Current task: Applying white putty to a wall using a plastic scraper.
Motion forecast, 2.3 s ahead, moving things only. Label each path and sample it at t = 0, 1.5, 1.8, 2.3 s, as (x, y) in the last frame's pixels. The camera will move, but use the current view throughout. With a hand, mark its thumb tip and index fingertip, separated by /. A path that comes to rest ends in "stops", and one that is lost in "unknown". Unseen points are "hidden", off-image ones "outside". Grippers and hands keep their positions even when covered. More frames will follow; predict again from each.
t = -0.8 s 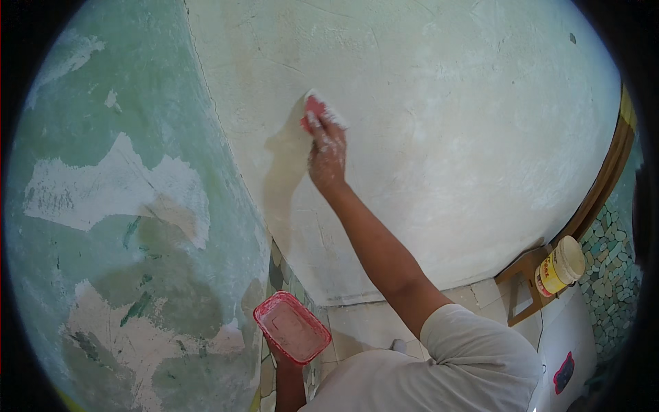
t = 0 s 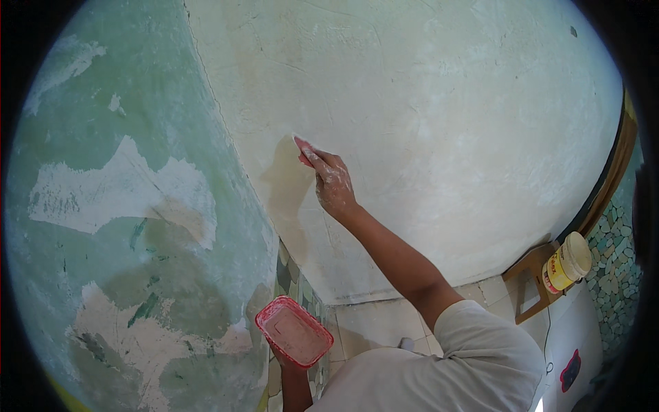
red plastic scraper: (306, 151) (369, 59) (338, 81) (354, 31)
red rectangular putty container: (295, 332) (300, 328) (307, 327) (291, 329)
left hand: (268, 331)/(286, 313) (293, 329)/(304, 302) (340, 322)/(325, 302) (260, 325)/(260, 330)
right hand: (320, 172)/(307, 149) (353, 91)/(346, 68) (337, 106)/(328, 85) (352, 57)/(346, 38)

